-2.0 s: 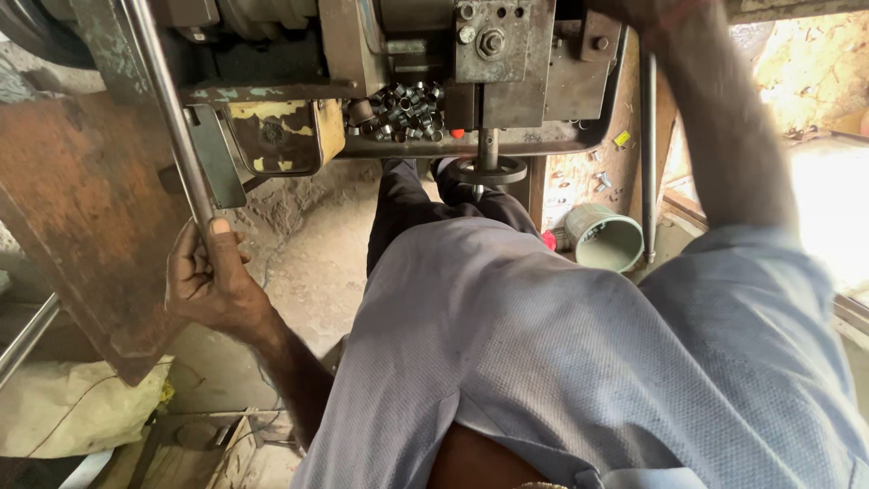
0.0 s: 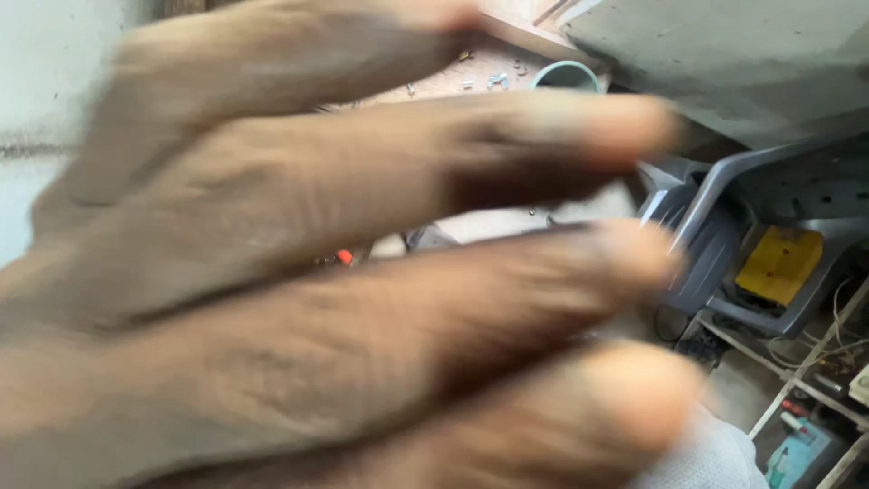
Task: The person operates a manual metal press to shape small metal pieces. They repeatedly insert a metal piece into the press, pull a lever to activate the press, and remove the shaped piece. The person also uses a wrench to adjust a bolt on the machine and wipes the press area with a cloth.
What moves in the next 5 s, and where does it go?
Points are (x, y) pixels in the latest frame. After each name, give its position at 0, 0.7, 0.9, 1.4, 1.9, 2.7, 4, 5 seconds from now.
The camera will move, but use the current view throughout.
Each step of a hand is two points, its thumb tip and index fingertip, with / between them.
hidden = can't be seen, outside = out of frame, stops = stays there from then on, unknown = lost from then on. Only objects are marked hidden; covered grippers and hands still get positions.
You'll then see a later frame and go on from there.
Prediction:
long steel lever with knob end: hidden (130, 303) (130, 303) (129, 294) (28, 305) outside outside outside
round metal handwheel: (428, 156) (428, 156) (428, 156) (437, 140) (436, 141) (426, 153) stops
left hand: (458, 86)/(451, 98) (361, 299)/(367, 290) (284, 381)/(296, 348) (155, 435)/(159, 387) (75, 446)/(26, 487) outside outside outside
right hand: (491, 269)/(496, 270) (506, 180)/(504, 178) (446, 190)/(436, 176) (392, 167)/(396, 157) (379, 168)/(387, 165) (354, 199)/(365, 207) (408, 163)/(401, 152) (383, 177)/(381, 174)

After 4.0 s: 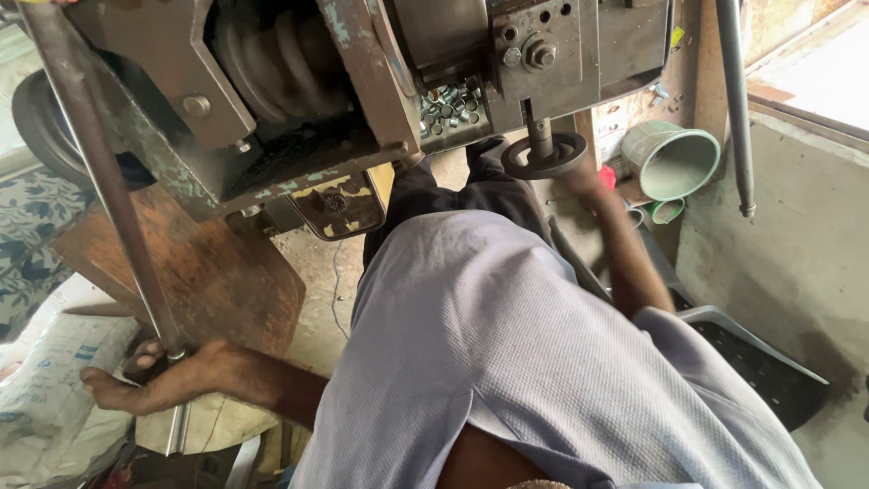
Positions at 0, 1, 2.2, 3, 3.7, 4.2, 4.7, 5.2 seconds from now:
left hand: (92, 385)/(78, 368) (94, 385)/(88, 369) (94, 386)/(85, 368) (97, 384)/(87, 367) (107, 379)/(115, 359) (91, 384)/(81, 368) (92, 386)/(85, 370) (93, 385)/(88, 372)
right hand: (541, 163)/(536, 148) (516, 170)/(513, 165) (615, 148)/(568, 157) (590, 147)/(564, 174) (519, 166)/(520, 157) (549, 171)/(543, 166) (579, 150)/(551, 175) (608, 141)/(575, 178)

